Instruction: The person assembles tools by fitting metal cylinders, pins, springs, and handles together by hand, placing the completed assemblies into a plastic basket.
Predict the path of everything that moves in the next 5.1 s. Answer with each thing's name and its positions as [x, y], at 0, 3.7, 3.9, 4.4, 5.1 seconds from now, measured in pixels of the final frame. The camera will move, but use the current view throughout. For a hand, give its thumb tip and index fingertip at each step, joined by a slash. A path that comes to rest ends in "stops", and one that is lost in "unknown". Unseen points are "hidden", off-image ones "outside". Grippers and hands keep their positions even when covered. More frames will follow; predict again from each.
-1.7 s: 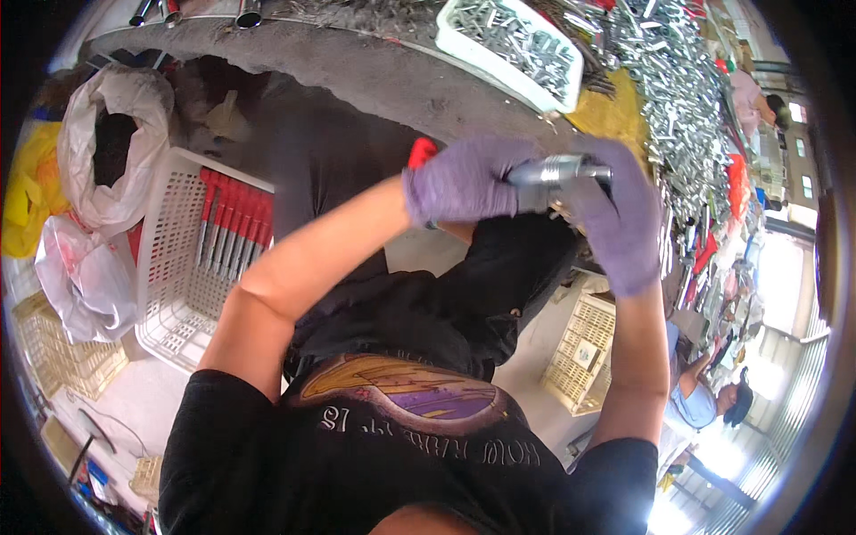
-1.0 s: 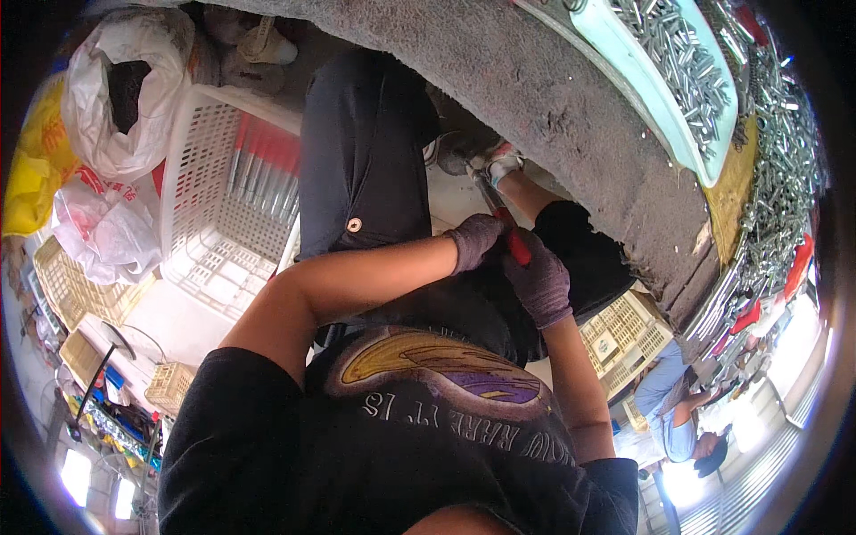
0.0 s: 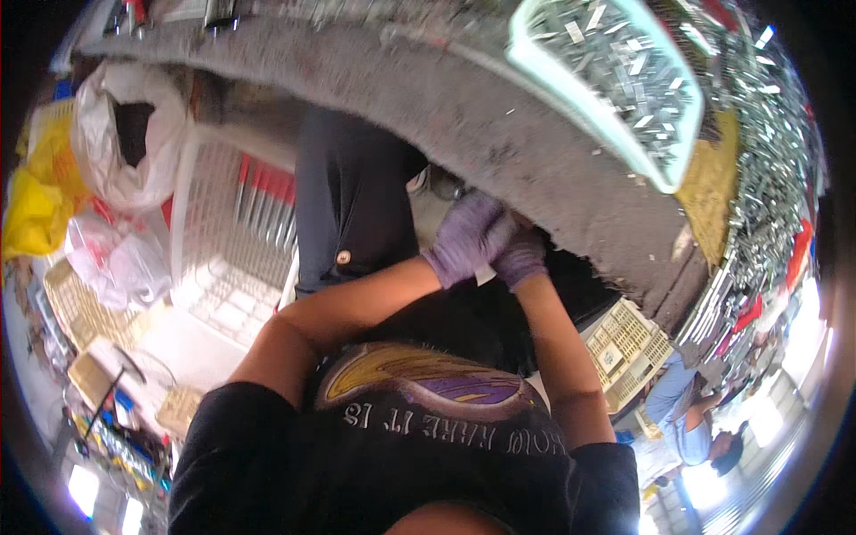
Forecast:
narrow chrome cylinder: hidden hidden hidden [696, 292] [686, 173]
left hand: [511, 238]/[509, 213] [444, 242]/[451, 207] [457, 287]/[475, 241] [586, 312]/[599, 279] [675, 180]/[658, 203]
right hand: [476, 228]/[489, 202] [530, 252]/[518, 228] [684, 291]/[682, 286] [680, 301]/[688, 298] [659, 258]/[665, 260]

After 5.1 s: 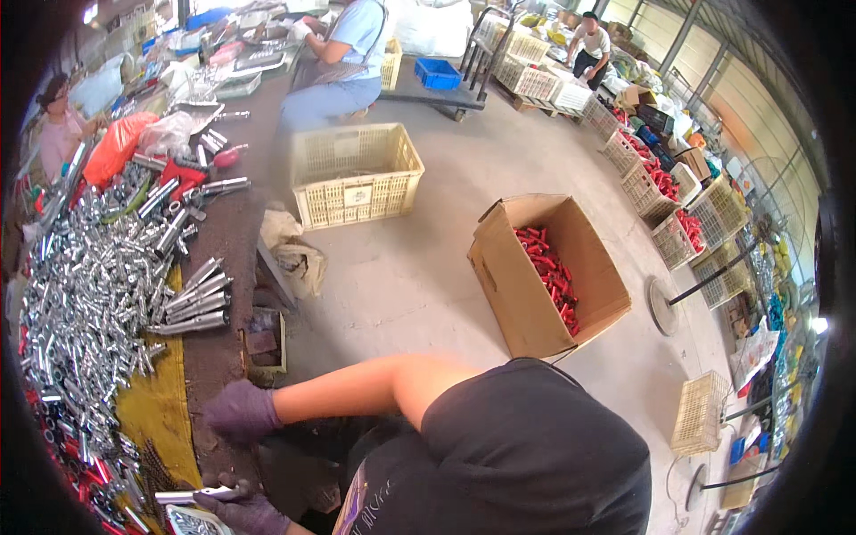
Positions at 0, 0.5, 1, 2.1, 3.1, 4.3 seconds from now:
narrow chrome cylinder: [191, 496] [195, 469] [223, 446] [229, 440] [213, 439] [229, 448]
left hand: [200, 498]/[212, 481] [183, 458]/[182, 453] [239, 449]/[216, 437] [246, 457]/[229, 441] [234, 460]/[216, 449] [248, 463]/[230, 448]
right hand: [224, 438]/[219, 425] [236, 437]/[227, 425] [236, 429]/[229, 418] [234, 427]/[222, 412] [395, 96]/[416, 86] [622, 140]/[637, 149]

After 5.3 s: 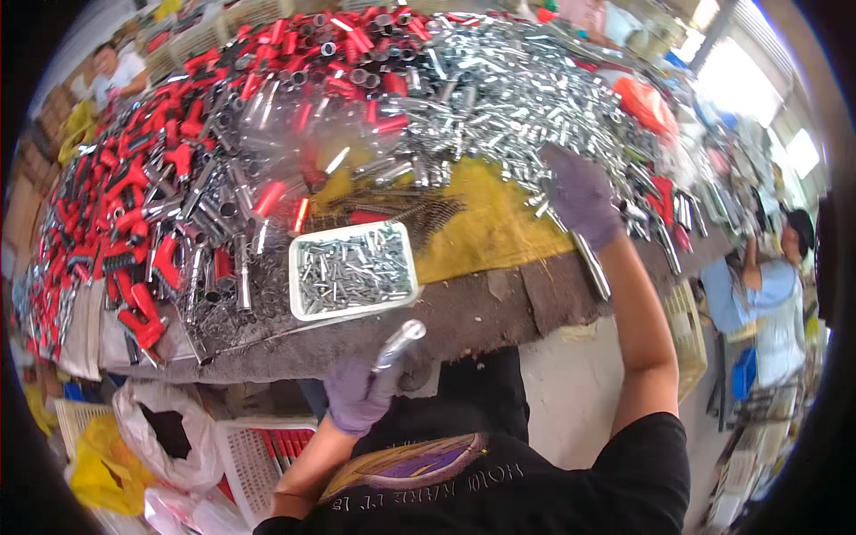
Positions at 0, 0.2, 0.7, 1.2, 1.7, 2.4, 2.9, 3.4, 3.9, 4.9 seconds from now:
narrow chrome cylinder: [396, 348] [324, 339] [362, 334] [361, 341] [337, 316] [335, 302] [354, 319] [354, 300] [380, 360] [346, 391]
wide chrome tube: hidden hidden hidden [427, 74] [373, 168] [373, 168] [373, 168] [392, 144] [432, 254] [355, 353]
left hand: [399, 360]/[381, 336] [333, 348]/[322, 332] [361, 344]/[353, 326] [359, 358]/[351, 331] [331, 339]/[338, 311] [326, 327]/[339, 305] [355, 340]/[354, 311] [336, 322]/[349, 309] [368, 352]/[384, 357] [354, 389]/[367, 379]
right hand: [552, 183]/[548, 150] [433, 145]/[428, 126] [419, 67]/[427, 64] [424, 80]/[428, 63] [352, 139]/[353, 135] [357, 266]/[338, 238] [318, 271]/[329, 260] [404, 151]/[401, 133] [434, 187]/[438, 181] [385, 277]/[382, 268]

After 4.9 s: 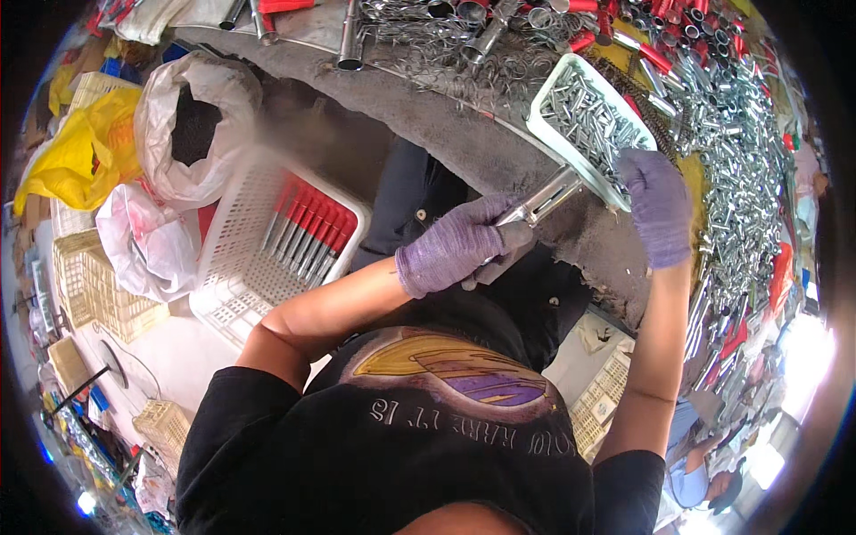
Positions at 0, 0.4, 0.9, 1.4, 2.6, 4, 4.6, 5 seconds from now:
narrow chrome cylinder: [506, 223] [516, 227] [512, 226] [522, 259] [522, 259] hidden hidden hidden
wide chrome tube: [548, 198] [557, 203] [552, 199] [561, 246] [564, 227] [537, 233] [505, 197] [540, 230]
small metal pin: hidden hidden hidden [566, 191] [552, 249] hidden hidden hidden
red metal sleeve: hidden hidden hidden hidden hidden hidden [607, 158] [605, 221]
left hand: [529, 232]/[531, 230] [541, 245]/[545, 208] [542, 240]/[543, 211] [549, 278]/[552, 249] [545, 256]/[549, 258] [516, 276]/[524, 230] [499, 223]/[490, 216] [555, 261]/[553, 236]
right hand: [625, 168]/[623, 158] [580, 230]/[568, 211] [558, 237]/[550, 218] [582, 194]/[585, 169] [566, 264]/[567, 241] [619, 41]/[624, 50] [616, 152]/[611, 121] [604, 235]/[616, 185]

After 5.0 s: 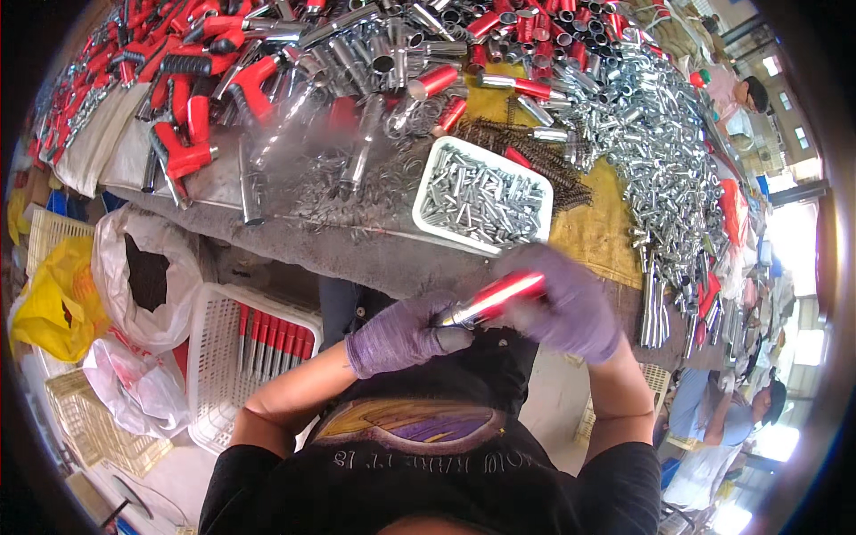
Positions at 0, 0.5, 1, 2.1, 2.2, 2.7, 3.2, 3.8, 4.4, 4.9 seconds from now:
wide chrome tube: [457, 316] [448, 255] [460, 265] [503, 272] [495, 270] [474, 275] [471, 285] [473, 289] [471, 296] [480, 288]
red metal sleeve: [507, 294] [495, 239] [510, 253] [552, 269] [546, 268] [525, 277] [526, 301] [521, 302] [518, 308] [522, 299]
red pistol-grip handle: hidden hidden hidden outside outside [630, 298] [598, 325] [593, 325] [594, 329] [599, 313]
left hand: [473, 343]/[472, 315] [477, 281]/[467, 207] [481, 284]/[485, 228] [494, 290]/[498, 254] [491, 291]/[496, 255] [485, 298]/[482, 257] [479, 314]/[486, 269] [481, 322]/[491, 279] [478, 320]/[484, 285] [481, 305]/[486, 270]
right hand: [503, 314]/[503, 264] [584, 151]/[580, 144] [577, 246]/[560, 227] outside outside [636, 326]/[645, 276] [603, 340]/[599, 306] [581, 351]/[584, 306] [582, 357]/[588, 313] [583, 338]/[589, 298]

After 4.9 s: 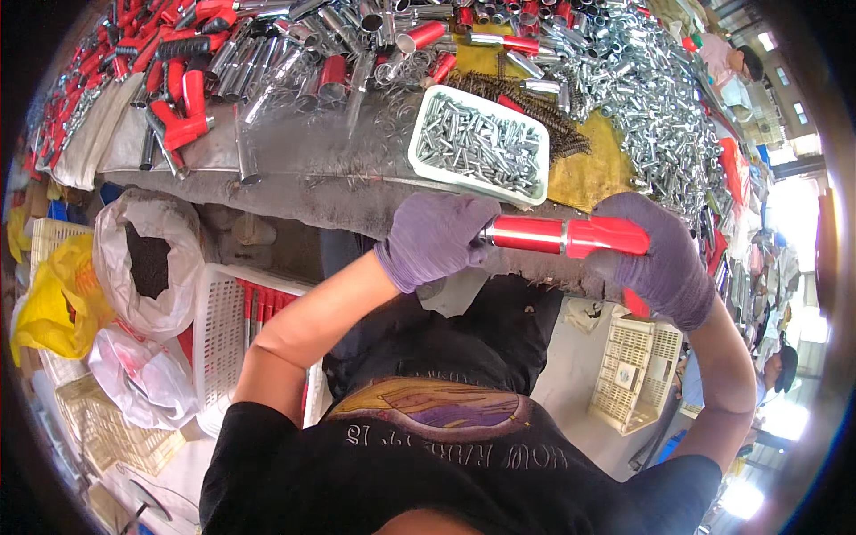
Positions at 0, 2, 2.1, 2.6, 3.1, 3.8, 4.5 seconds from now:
wide chrome tube: [484, 231] [487, 266] [487, 266] [496, 130] [528, 219] [531, 237] [454, 288]
red metal sleeve: [528, 234] [533, 284] [528, 284] [522, 240] hidden hidden hidden
red pistol-grip handle: [610, 239] [588, 317] [579, 311] [554, 326] [443, 296] [448, 294] hidden
small threaded metal fitting: hidden hidden hidden hidden [630, 202] [571, 216] [454, 288]
left hand: [486, 250]/[489, 212] [472, 260]/[478, 246] [483, 270]/[492, 256] [497, 160]/[494, 127] [527, 257]/[520, 238] [529, 268]/[526, 257] [475, 299]/[472, 281]
right hand: [596, 265]/[598, 225] [585, 334]/[578, 322] [582, 323]/[586, 308] [609, 289]/[604, 248] [643, 200]/[634, 191] [625, 127]/[601, 121] [642, 76]/[654, 82]

